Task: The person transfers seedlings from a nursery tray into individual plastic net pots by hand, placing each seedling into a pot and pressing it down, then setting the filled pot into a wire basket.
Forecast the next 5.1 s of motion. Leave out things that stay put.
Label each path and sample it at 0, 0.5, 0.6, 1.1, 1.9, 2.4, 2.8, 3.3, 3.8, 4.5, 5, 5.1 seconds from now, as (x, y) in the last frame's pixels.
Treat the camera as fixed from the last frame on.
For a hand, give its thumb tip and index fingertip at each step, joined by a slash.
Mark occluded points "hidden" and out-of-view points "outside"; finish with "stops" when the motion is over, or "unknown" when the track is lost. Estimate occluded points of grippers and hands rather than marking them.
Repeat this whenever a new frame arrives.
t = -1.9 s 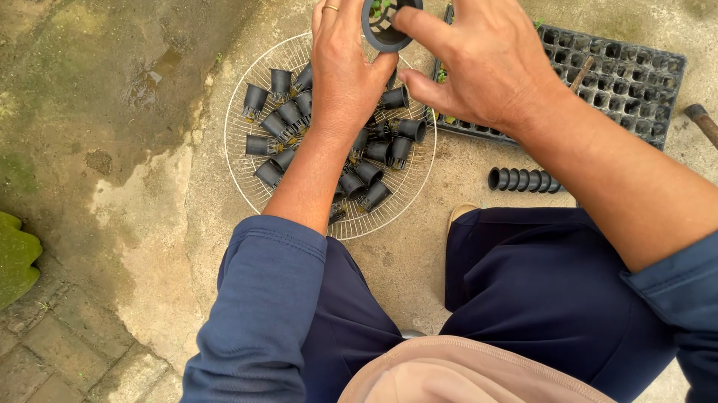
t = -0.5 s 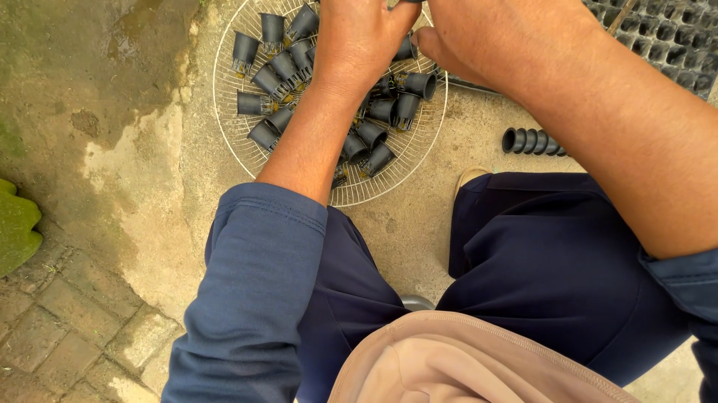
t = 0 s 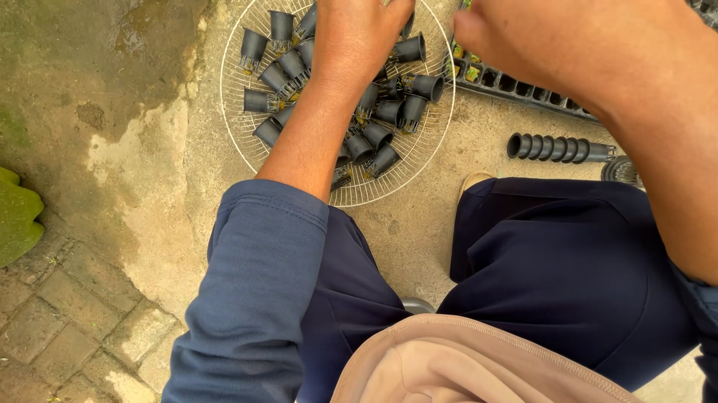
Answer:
black plastic net pot: hidden (314, 29) (298, 42) (313, 98) (319, 143) hidden hidden hidden hidden hidden hidden hidden
wooden stick: (606, 26) (606, 26) (606, 26) (606, 26) (606, 26) (606, 26) (606, 26) (633, 5) outside outside outside outside

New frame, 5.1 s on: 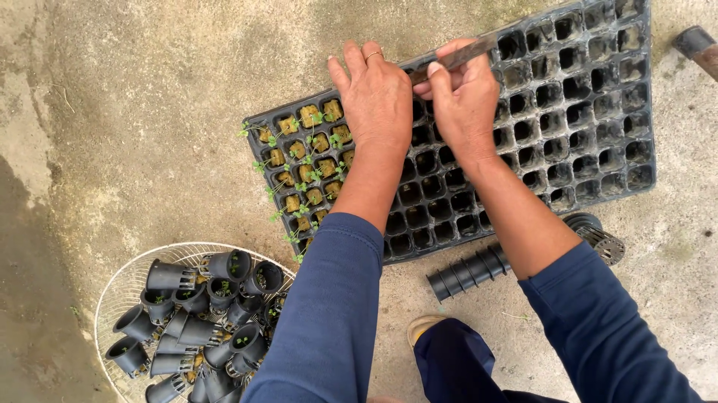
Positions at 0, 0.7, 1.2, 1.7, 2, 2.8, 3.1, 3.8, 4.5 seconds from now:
black plastic net pot: (438, 285) (438, 285) (438, 285) (438, 285) (438, 285) (426, 295) (410, 301) (286, 335) outside
wooden stick: (449, 62) (456, 110) (473, 164) stops
seedling in a yellow-brown plug: hidden hidden hidden (454, 111) (545, 150) (435, 254) (447, 264) outside outside
stack of black net pots: (464, 274) (464, 274) (464, 274) (464, 274) (464, 274) (464, 274) (436, 290) outside outside
left hand: (385, 85)/(377, 76) (375, 96)/(377, 93) (393, 77)/(392, 75) (428, 89)/(416, 67) (461, 230)/(451, 220) (427, 326)/(427, 292) (421, 339)/(399, 299) (306, 400)/(274, 372) outside
right hand: (437, 64)/(442, 51) (463, 95)/(476, 95) (411, 110)/(419, 83) (455, 123)/(478, 100) (555, 163)/(580, 131) (449, 265)/(439, 255) (459, 277)/(446, 264) outside outside

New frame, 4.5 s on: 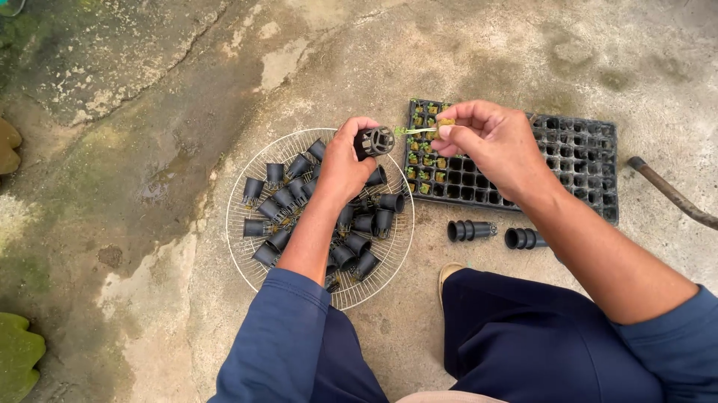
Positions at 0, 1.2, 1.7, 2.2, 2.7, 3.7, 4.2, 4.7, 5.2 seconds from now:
black plastic net pot: (374, 142) (375, 133) (376, 134) (383, 133) (382, 133) (384, 129) (388, 130) (381, 137) (387, 140)
seedling in a yellow-brown plug: (444, 128) (427, 125) (420, 125) (412, 128) (404, 132) (402, 126) (407, 127) (402, 132) (404, 135)
left hand: (375, 162)/(376, 128) (380, 153)/(374, 119) (374, 152)/(371, 117) (376, 153)/(377, 115) (380, 153)/(385, 113) (374, 150)/(387, 110) (395, 152)/(394, 107) (395, 154)/(392, 115) (401, 159)/(402, 118)
right hand: (447, 126)/(440, 119) (427, 127)/(423, 119) (417, 131)/(420, 119) (409, 138)/(413, 122) (400, 143)/(405, 128) (400, 132)/(407, 118) (406, 135)/(412, 119) (410, 145)/(407, 123) (411, 141)/(414, 132)

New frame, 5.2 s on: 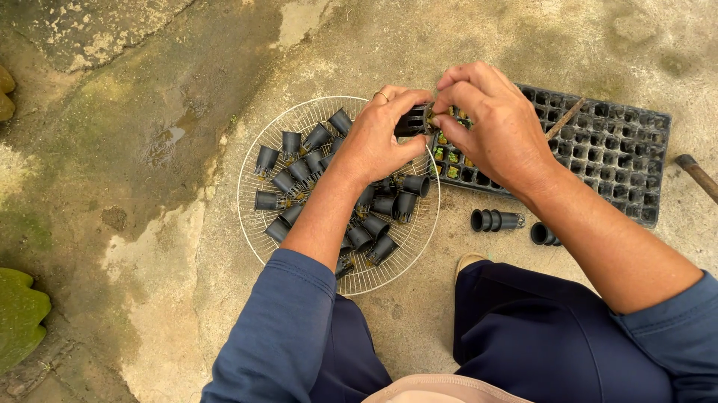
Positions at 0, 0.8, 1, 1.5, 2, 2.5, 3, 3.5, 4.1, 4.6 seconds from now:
black plastic net pot: (413, 120) (407, 126) (410, 130) (417, 126) (414, 118) (420, 114) (418, 106) (422, 103) stops
seedling in a yellow-brown plug: (432, 115) (432, 109) (435, 113) (440, 119) (439, 109) (441, 108) (438, 105) (439, 103) (438, 103) (444, 102)
left hand: (425, 142)/(430, 96) (416, 125)/(425, 109) (419, 129)/(429, 119) (430, 144)/(434, 107) (423, 139)/(432, 95) (436, 136)/(435, 90) (427, 127)/(431, 87) (428, 123)/(434, 84) (428, 121)/(430, 81) (429, 115)/(428, 84)
right hand: (440, 123)/(445, 113) (451, 124)/(452, 111) (448, 131)/(447, 117) (450, 129)/(454, 121) (452, 124)/(449, 108) (445, 122)/(445, 111) (448, 121)/(458, 91) (442, 121)/(450, 104) (445, 129)/(450, 104) (450, 121)/(455, 96)

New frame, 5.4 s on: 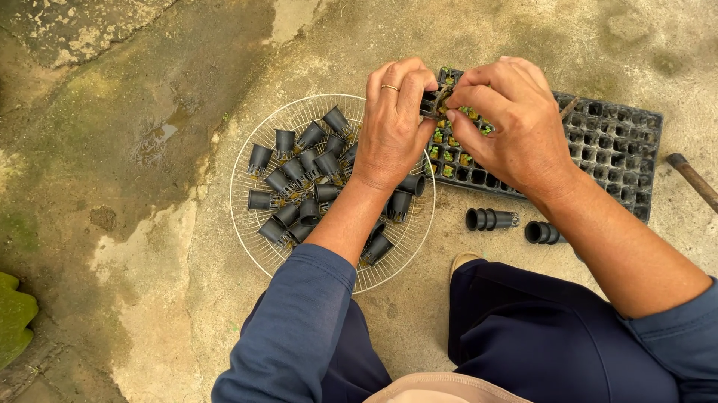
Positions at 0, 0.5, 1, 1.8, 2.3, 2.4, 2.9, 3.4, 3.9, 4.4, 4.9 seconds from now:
black plastic net pot: (431, 103) (444, 105) (437, 98) (442, 106) (441, 79) (447, 80) (438, 93) (444, 96) stops
seedling in a yellow-brown plug: (445, 103) (455, 102) (451, 100) (445, 83) (441, 73) (446, 86) (436, 86) (442, 88) (451, 89) stops
left hand: (430, 119)/(435, 85) (429, 104)/(444, 84) (434, 113)/(429, 82) (431, 113)/(446, 75) (470, 115)/(411, 42) (463, 109)/(408, 40) (446, 95)/(419, 66) (445, 99)/(427, 69) (448, 102)/(431, 72) stops
right hand: (453, 112)/(459, 108) (457, 111)/(471, 88) (460, 117)/(474, 86) (441, 132)/(459, 79) (445, 116)/(462, 69) (443, 118)/(459, 69) (455, 139)/(458, 94) (456, 143)/(456, 90) (456, 136)/(457, 101) (449, 138)/(449, 111) (456, 147)/(450, 108)

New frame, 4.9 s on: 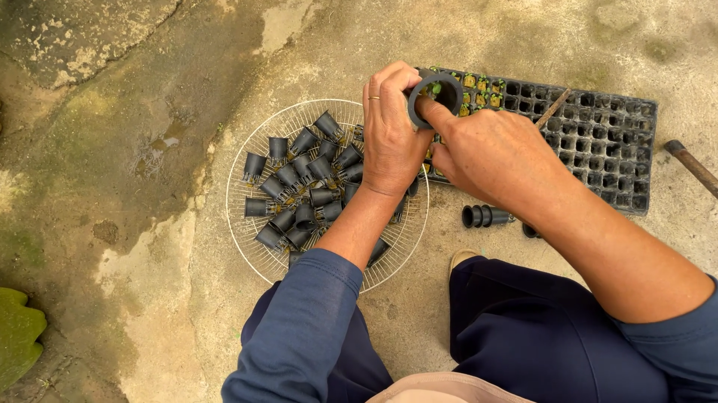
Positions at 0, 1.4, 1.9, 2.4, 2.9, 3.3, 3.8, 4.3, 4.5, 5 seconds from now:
black plastic net pot: (434, 100) (416, 89) (413, 86) (416, 90) (421, 94) (418, 89) (410, 94) (264, 150) (282, 186) (314, 235)
seedling in a yellow-brown plug: (434, 91) (412, 81) (409, 76) (412, 80) (414, 90) (412, 82) (408, 85) (266, 146) (284, 185) hidden
left hand: (436, 109)/(418, 78) (429, 93)/(397, 61) (431, 89)/(395, 59) (425, 83)/(395, 64) (436, 90)/(403, 68) (432, 91)/(399, 63) (412, 92)/(388, 57) (293, 159)/(251, 130) (306, 197)/(279, 174) (330, 252)/(308, 229)
right hand: (445, 148)/(438, 110) (426, 138)/(428, 78) (421, 149)/(423, 108) (415, 153)/(425, 85) (411, 158)/(429, 81) (417, 157)/(429, 94) (405, 136)/(404, 52) (277, 176)/(256, 131) (285, 205)/(273, 164) (329, 246)/(306, 219)

